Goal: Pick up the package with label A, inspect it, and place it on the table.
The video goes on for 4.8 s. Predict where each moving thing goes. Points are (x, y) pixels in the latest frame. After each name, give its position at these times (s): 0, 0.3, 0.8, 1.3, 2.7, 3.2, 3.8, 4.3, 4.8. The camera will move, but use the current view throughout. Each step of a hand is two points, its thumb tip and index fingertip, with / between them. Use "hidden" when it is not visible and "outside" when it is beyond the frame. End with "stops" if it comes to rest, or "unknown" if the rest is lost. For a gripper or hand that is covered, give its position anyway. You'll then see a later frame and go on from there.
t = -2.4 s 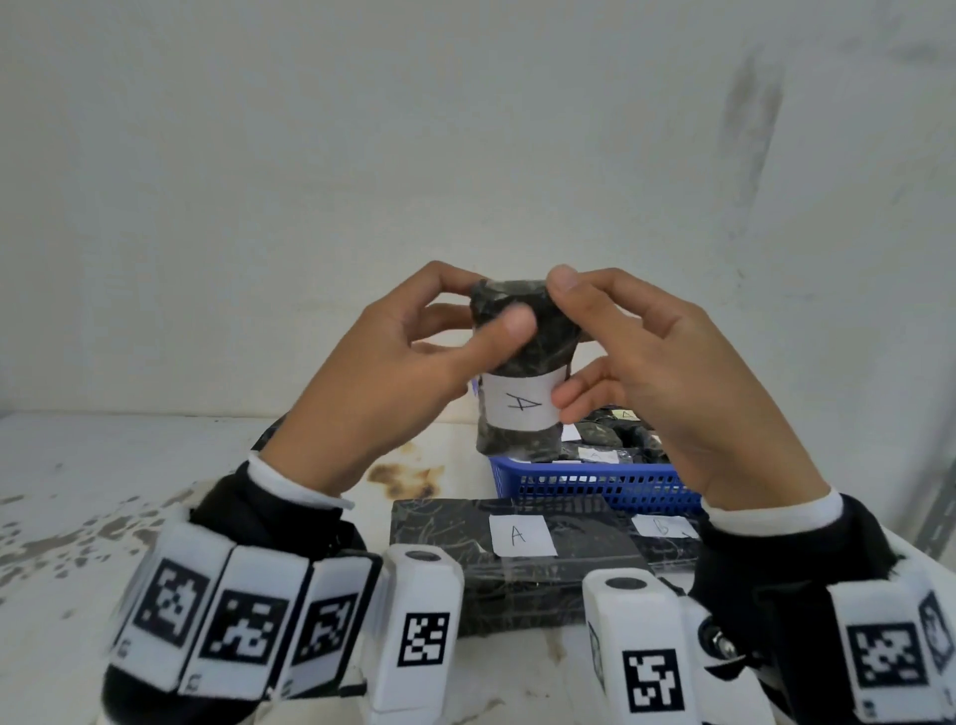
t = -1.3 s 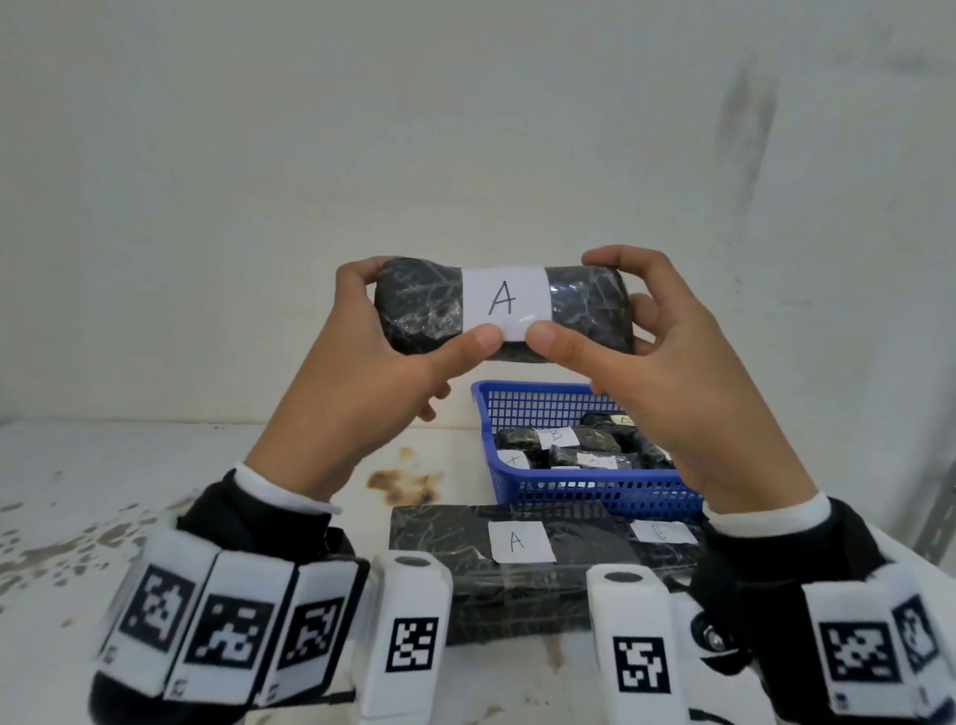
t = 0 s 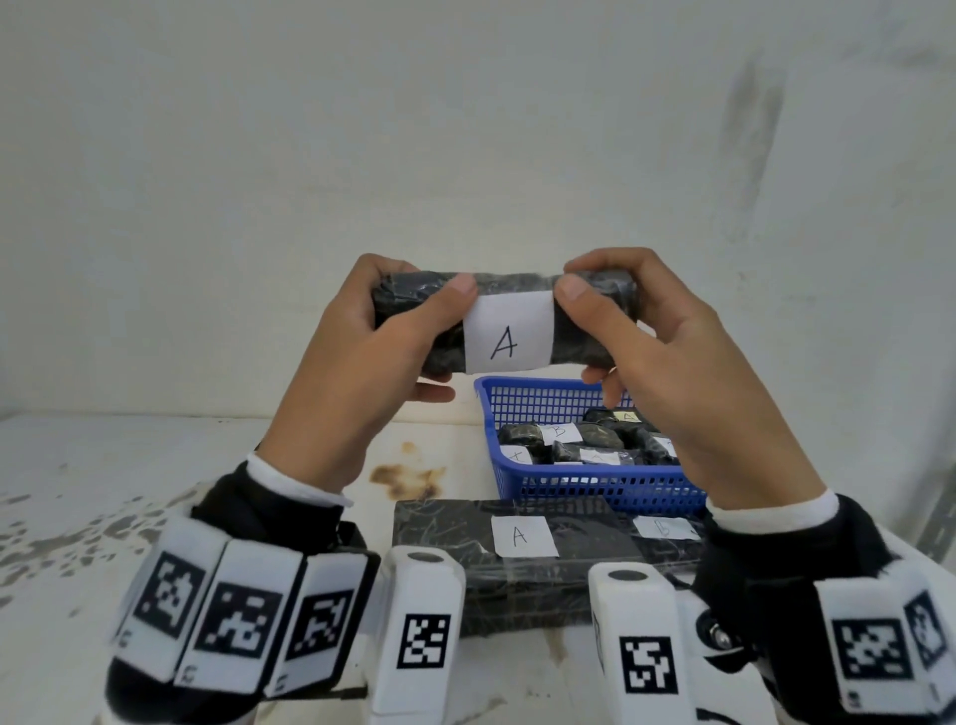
oblong black package labeled A: (506, 320) (508, 330) (547, 332) (566, 354) (800, 636) stops
left hand: (471, 267)/(444, 285) (476, 266)/(445, 286) (548, 378)/(482, 283) (569, 394)/(519, 303) (566, 597)/(538, 565) (549, 584)/(535, 563) (293, 442)/(292, 454) (289, 415)/(277, 430) (308, 417)/(285, 426)
right hand: (562, 278)/(564, 266) (556, 284)/(561, 297) (613, 284)/(604, 261) (645, 367)/(650, 295) (901, 665)/(883, 622) (853, 562)/(848, 532) (421, 464)/(412, 469) (375, 506)/(374, 491) (378, 508)/(376, 493)

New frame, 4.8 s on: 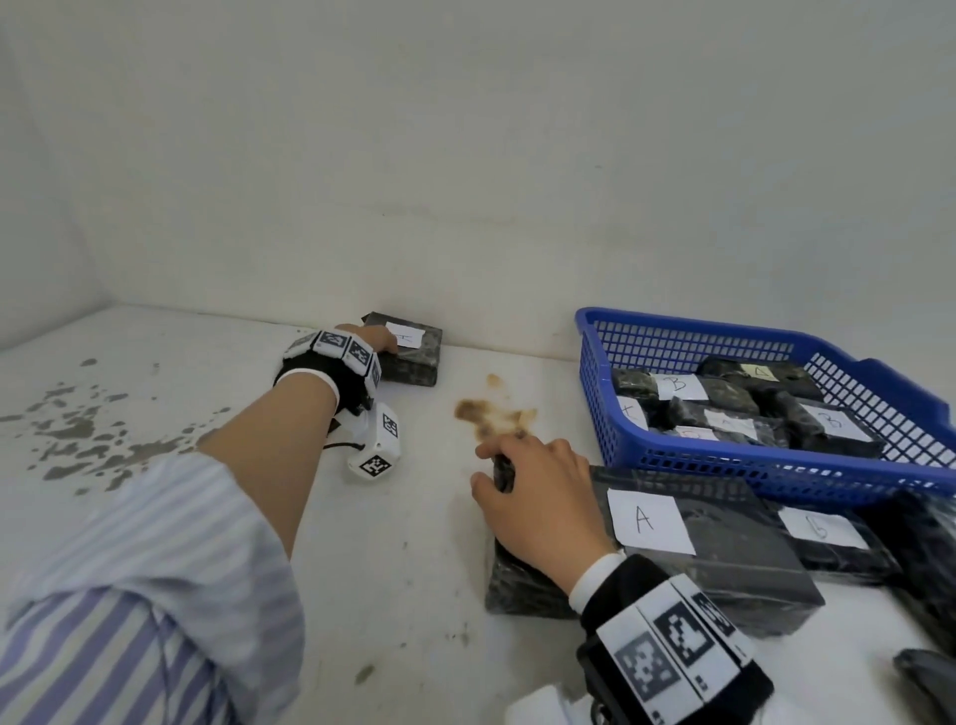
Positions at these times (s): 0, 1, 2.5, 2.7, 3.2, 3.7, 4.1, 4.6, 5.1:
flat square black package labeled A: (402, 347) (491, 398) outside outside outside outside outside outside outside
left hand: (391, 339)/(366, 345) (430, 335)/(431, 339) (821, 305)/(726, 82) (838, 291)/(740, 89) (764, 219)/(729, 98) (828, 236)/(755, 26) (817, 228)/(748, 81) (828, 162)/(728, 167) outside/(765, 191)
right hand: (475, 462)/(471, 441) (630, 332)/(611, 319) (887, 317)/outside (899, 298)/outside outside (942, 266)/outside (926, 236)/outside outside outside

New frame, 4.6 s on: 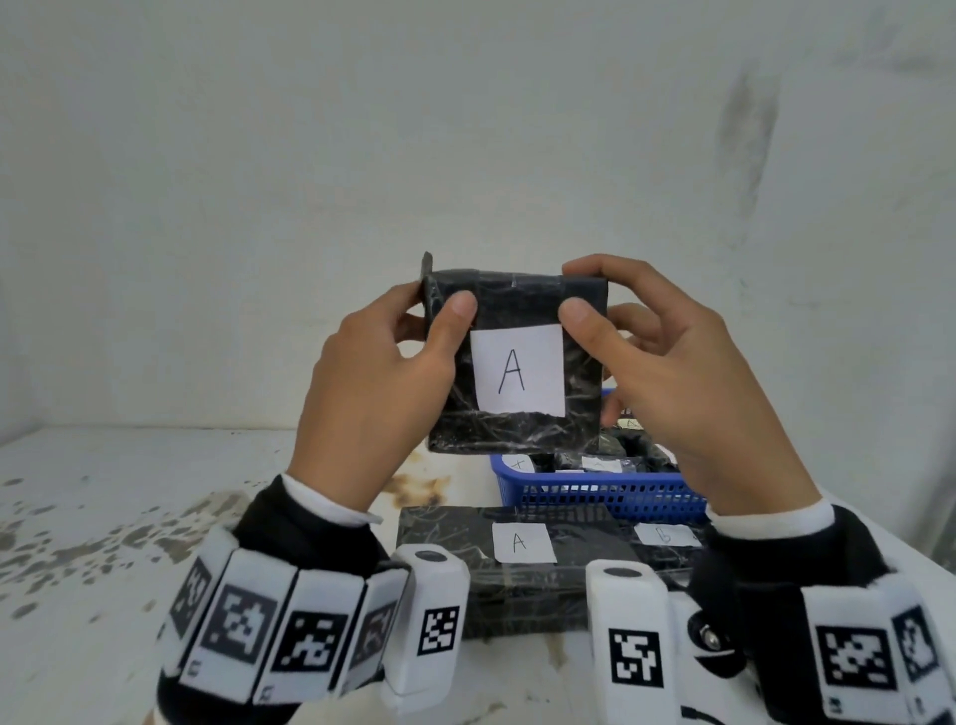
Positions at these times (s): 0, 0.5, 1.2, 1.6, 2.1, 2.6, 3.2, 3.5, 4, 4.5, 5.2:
flat square black package labeled A: (515, 362) (529, 374) (520, 314) (521, 324) (533, 332) (518, 288) (509, 291) (507, 302) (512, 323) (516, 349) (513, 354)
left hand: (475, 287)/(468, 287) (508, 290)/(478, 298) (455, 273)/(490, 278) (500, 281)/(505, 282) (476, 288)/(510, 303) (492, 322)/(463, 265) (472, 295)/(440, 269) (455, 286)/(432, 282) (484, 305)/(437, 226) (475, 305)/(448, 263) (489, 295)/(444, 262)
right hand: (566, 303)/(560, 269) (553, 295)/(565, 278) (585, 288)/(565, 285) (574, 285)/(570, 302) (553, 319)/(565, 305) (540, 316)/(593, 215) (534, 315)/(589, 228) (553, 308)/(587, 234) (528, 323)/(603, 209) (537, 311)/(568, 246) (540, 301)/(568, 248)

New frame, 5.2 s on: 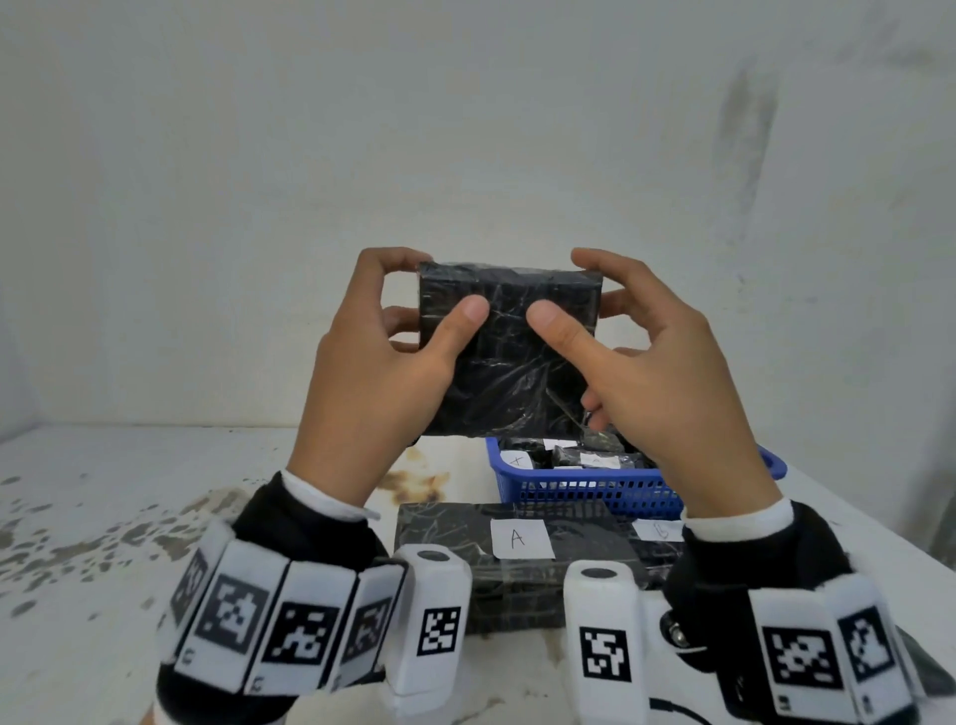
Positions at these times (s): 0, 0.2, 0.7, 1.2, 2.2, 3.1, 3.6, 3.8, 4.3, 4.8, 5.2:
flat square black package labeled A: (509, 350) (514, 338) (501, 307) (514, 310) (516, 287) (503, 328) (501, 351) (506, 354) (512, 342) (498, 331) (511, 315)
left hand: (486, 291)/(440, 258) (503, 286)/(454, 254) (460, 272)/(470, 264) (492, 288)/(481, 262) (470, 307)/(455, 245) (482, 307)/(438, 228) (464, 287)/(440, 256) (467, 277)/(452, 256) (488, 276)/(479, 262) (437, 270)/(456, 291) (493, 276)/(462, 265)
right hand: (536, 297)/(565, 243) (525, 308)/(565, 269) (567, 284)/(549, 278) (523, 302)/(548, 282) (528, 314)/(598, 200) (519, 316)/(567, 226) (539, 292)/(559, 261) (549, 294)/(564, 267) (540, 298)/(572, 227) (556, 299)/(543, 293) (559, 282)/(546, 280)

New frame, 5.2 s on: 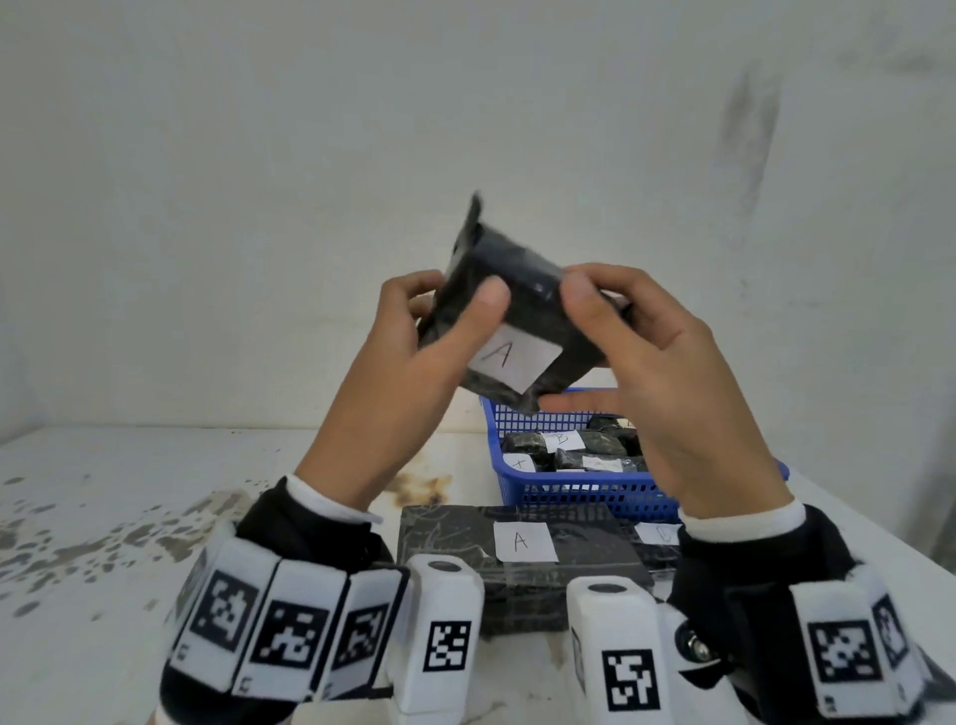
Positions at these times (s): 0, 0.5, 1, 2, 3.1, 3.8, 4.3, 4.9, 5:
flat square black package labeled A: (517, 318) (497, 321) (502, 336) (517, 316) (524, 304) (534, 339) (517, 350) (519, 327) (516, 323)
left hand: (500, 279)/(468, 269) (483, 321)/(443, 264) (474, 271)/(470, 286) (466, 306)/(464, 278) (475, 301)/(456, 275) (508, 310)/(463, 247) (487, 297)/(453, 260) (478, 278)/(477, 264) (461, 269)/(476, 276)
right hand: (565, 286)/(552, 284) (573, 288)/(557, 241) (546, 306)/(536, 287) (568, 291)/(541, 284) (571, 308)/(598, 234) (527, 321)/(591, 229) (563, 297)/(577, 255) (578, 283)/(569, 263) (575, 286)/(564, 271)

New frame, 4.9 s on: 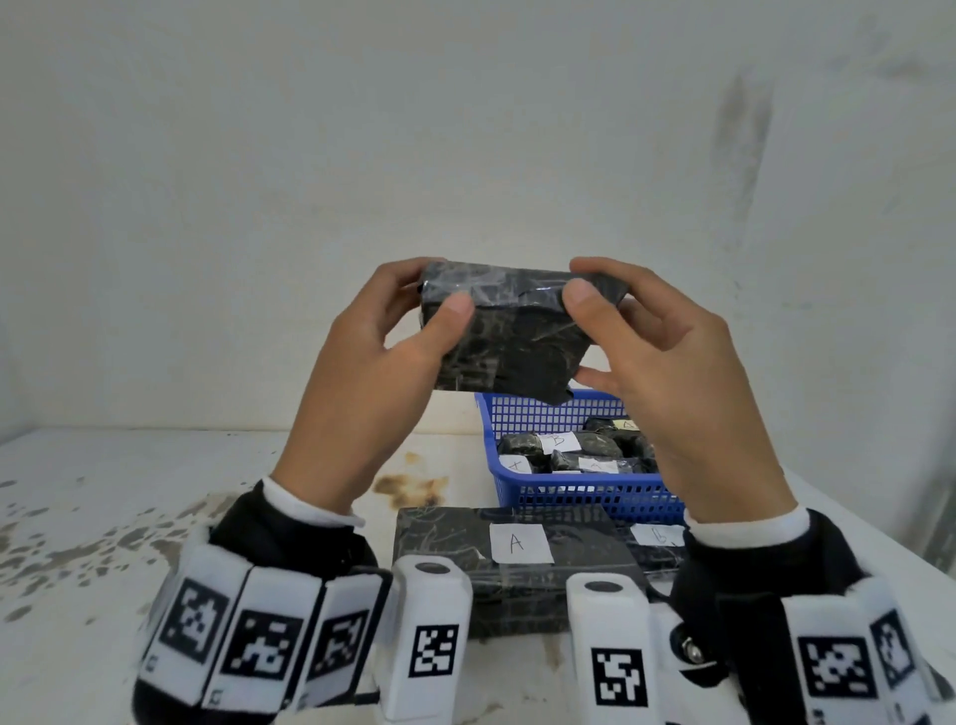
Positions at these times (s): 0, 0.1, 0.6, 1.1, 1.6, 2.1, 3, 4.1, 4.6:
flat square black package labeled A: (514, 329) (510, 325) (508, 320) (500, 291) (503, 281) (510, 306) (508, 355) (543, 382) (673, 607)
left hand: (472, 281)/(472, 266) (456, 271)/(470, 279) (485, 288)/(464, 287) (451, 320)/(449, 277) (487, 320)/(442, 246) (474, 306)/(439, 269) (459, 283)/(442, 273) (474, 357)/(468, 355) (542, 530)/(533, 558)
right hand: (572, 285)/(563, 266) (569, 289)/(558, 273) (520, 309)/(536, 303) (544, 304)/(540, 278) (512, 323)/(566, 232) (544, 309)/(573, 273) (558, 294)/(571, 254) (584, 391)/(616, 312) (727, 572)/(710, 559)

